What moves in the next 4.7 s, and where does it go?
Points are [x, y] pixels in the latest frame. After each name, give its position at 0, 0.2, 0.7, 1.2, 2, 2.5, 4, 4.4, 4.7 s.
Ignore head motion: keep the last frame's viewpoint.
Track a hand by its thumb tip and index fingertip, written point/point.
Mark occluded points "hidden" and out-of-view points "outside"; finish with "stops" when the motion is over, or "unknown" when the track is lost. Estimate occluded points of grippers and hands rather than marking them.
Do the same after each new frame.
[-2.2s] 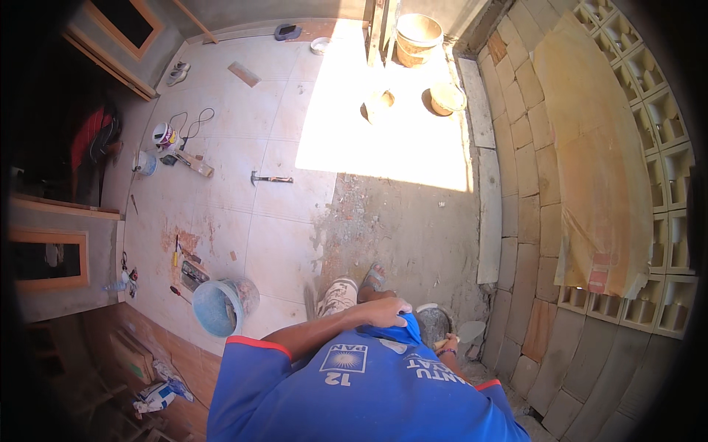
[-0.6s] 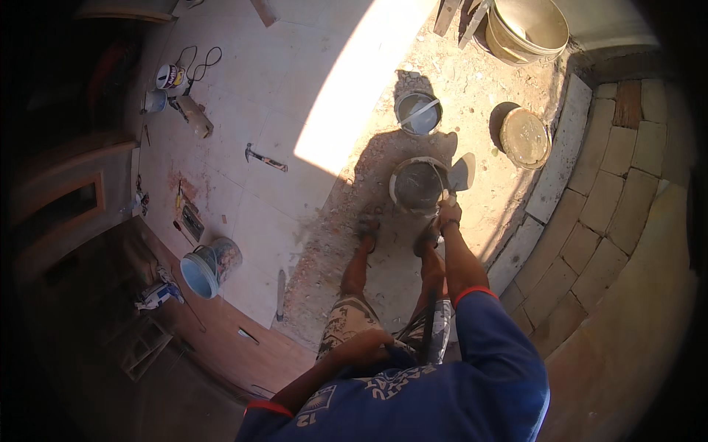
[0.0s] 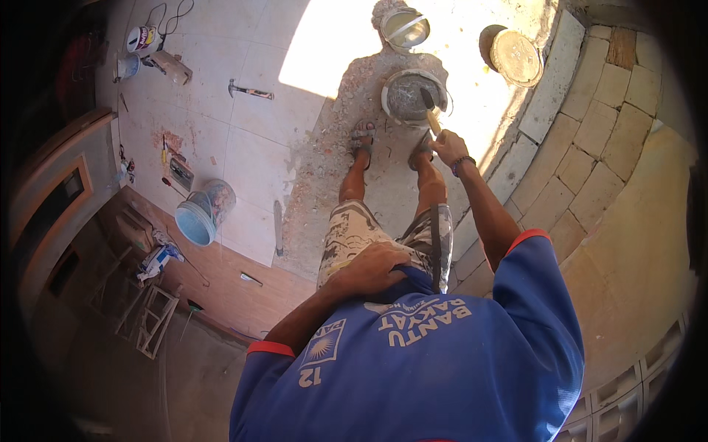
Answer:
steel trowel with wooden handle: [429, 107] [422, 121] [422, 121] [422, 121] [422, 121] [422, 121] [422, 121] [422, 121] [420, 110]
left hand: [403, 279]/[405, 271] [385, 337]/[391, 329] [327, 366]/[340, 364] [316, 360]/[326, 357] [359, 300]/[365, 289] [390, 214]/[409, 191] [330, 231]/[330, 227] [294, 272]/[295, 270] [292, 259]/[293, 259]
right hand: [428, 149]/[438, 143] [417, 248]/[413, 237] [383, 337]/[380, 319] [358, 349]/[363, 340] [393, 343]/[393, 338] [455, 223]/[453, 220] [459, 246]/[460, 245] [427, 157]/[441, 146] [412, 140]/[419, 131]

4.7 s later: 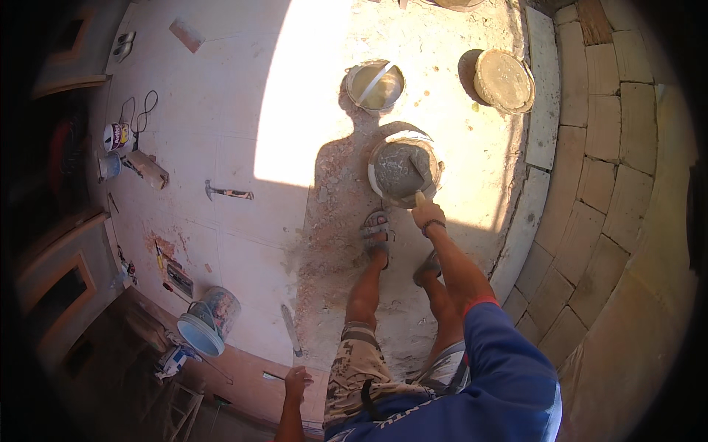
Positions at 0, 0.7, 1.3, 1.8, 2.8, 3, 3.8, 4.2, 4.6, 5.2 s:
steel trowel with wooden handle: [421, 177] [534, 182] [542, 80] [527, 86] [520, 93] [514, 81] [525, 101] [522, 94] [526, 90] [529, 91]
left hand: [303, 370]/[304, 367] [304, 306]/[304, 300] [479, 237]/[471, 229] [552, 201]/[548, 193] [534, 160]/[536, 148] [540, 199]/[546, 182] [536, 195]/[538, 185] [529, 190]/[531, 179] stops
right hand: [419, 213]/[424, 200] [504, 228]/[509, 223] [539, 107]/[538, 111] [526, 110]/[526, 111] [516, 97]/[514, 96] [510, 91]/[506, 88] [522, 103]/[521, 101] [524, 98]/[523, 97] [535, 99]/[532, 97] [536, 96]/[537, 95]

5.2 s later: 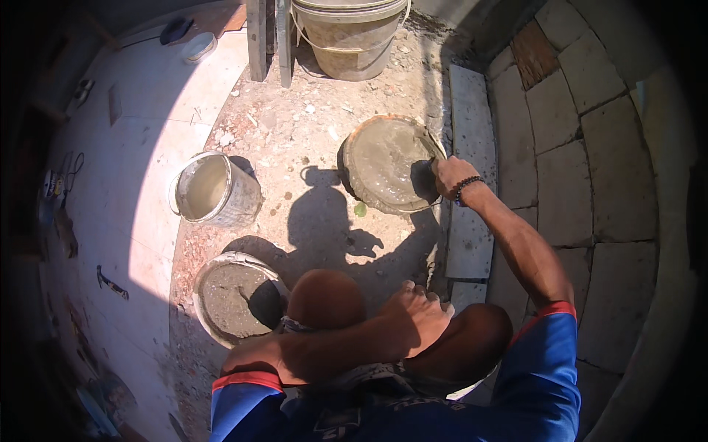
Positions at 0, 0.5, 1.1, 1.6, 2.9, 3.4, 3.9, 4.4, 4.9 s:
steel trowel with wooden handle: [427, 168] [396, 148] [401, 160] [416, 180] [418, 151] [469, 181] [423, 190] [417, 178] [424, 157]
left hand: [431, 331]/[434, 312] [425, 338]/[428, 318] [421, 335]/[426, 315] [417, 331]/[421, 312] [424, 336]/[425, 316] [421, 335]/[424, 314] [419, 337]/[419, 316] [415, 339]/[419, 316] [405, 353]/[414, 328]
right hand: [446, 174]/[449, 172] [427, 171]/[429, 172] [424, 176]/[426, 176] [437, 183]/[438, 182] [452, 181]/[450, 165] [496, 200]/[497, 194] [436, 197]/[443, 194] [437, 201]/[447, 200] [463, 209]/[470, 199]

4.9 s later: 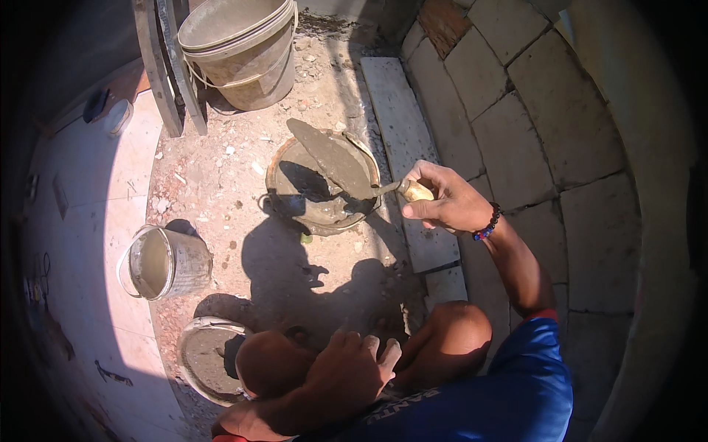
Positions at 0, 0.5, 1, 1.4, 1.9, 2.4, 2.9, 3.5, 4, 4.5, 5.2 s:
steel trowel with wooden handle: [345, 169] [480, 111] [371, 182] [353, 189] [340, 173] [424, 133] [408, 167] [354, 195] [349, 175] [441, 102] [386, 156]
right hand: [402, 211]/[408, 197] [493, 154]/[496, 151] [392, 181]/[392, 175] [389, 203]/[394, 192] [382, 201]/[388, 182] [474, 172]/[469, 169] [461, 185]/[462, 172] [377, 202]/[375, 189] [388, 204]/[391, 186] [492, 152]/[482, 144] [425, 167]/[423, 161]

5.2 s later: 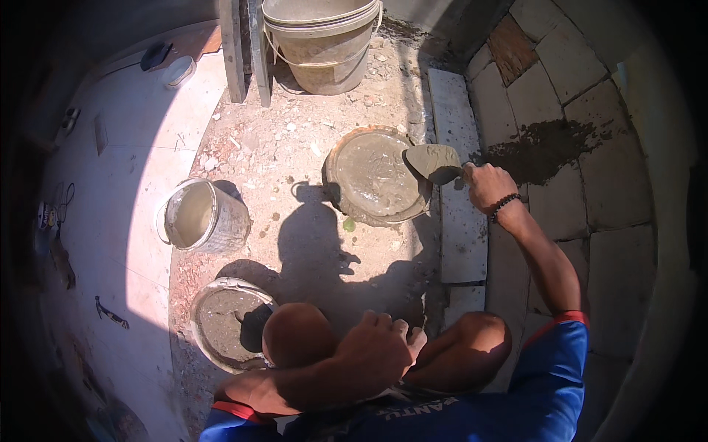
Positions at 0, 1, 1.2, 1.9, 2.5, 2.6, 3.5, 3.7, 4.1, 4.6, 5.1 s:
steel trowel with wooden handle: [440, 165] [395, 161] [435, 134] [563, 133] [412, 186] [403, 189] [488, 98] [569, 101] [585, 146] [417, 170] [402, 187]
left hand: [409, 360]/[413, 335] [407, 368]/[415, 337] [412, 362]/[421, 333] [406, 360]/[415, 332] [408, 367]/[412, 343] [408, 370]/[412, 346] [410, 367]/[420, 338] [408, 364]/[413, 336] [401, 364]/[408, 334] [398, 368]/[403, 347] [399, 369]/[405, 341]
right hand: [474, 183]/[472, 177] [433, 198]/[442, 181] [478, 194]/[489, 164] [578, 187]/[579, 179] [429, 187]/[427, 182] [422, 195]/[421, 187] [551, 182]/[554, 153] [604, 163]/[590, 146] [588, 198]/[592, 188] [445, 182]/[444, 179] [432, 213]/[440, 203]

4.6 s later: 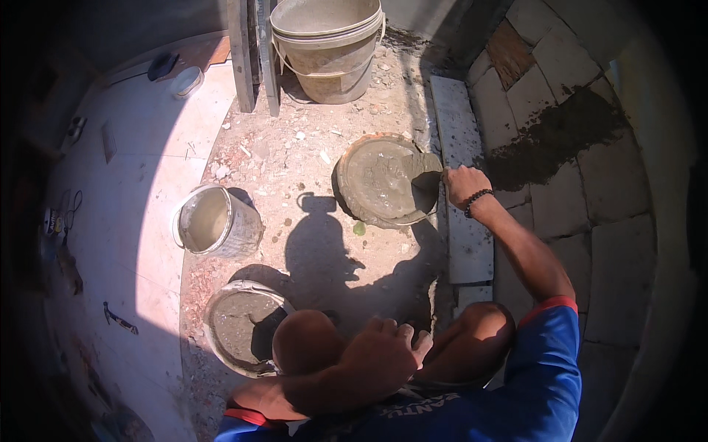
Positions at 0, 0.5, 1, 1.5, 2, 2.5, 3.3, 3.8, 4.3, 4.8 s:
steel trowel with wooden handle: [427, 175] [413, 191] [493, 124] [652, 158] [448, 177] [404, 193] [406, 187] [404, 181] [436, 182] [520, 180]
left hand: [414, 360]/[418, 339] [414, 361]/[420, 334] [427, 353]/[433, 326] [417, 353]/[422, 325] [422, 358]/[428, 331] [417, 364]/[427, 342] [418, 364]/[423, 339] [424, 368]/[430, 337] [413, 377]/[422, 344] [419, 359]/[426, 334]
right hand: [454, 185]/[453, 183] [443, 216]/[449, 206] [537, 190]/[546, 161] [638, 200]/[641, 193] [488, 196]/[485, 186] [423, 203]/[421, 194] [434, 217]/[439, 205] [433, 217]/[438, 202] [475, 224]/[469, 209] [539, 216]/[541, 202]

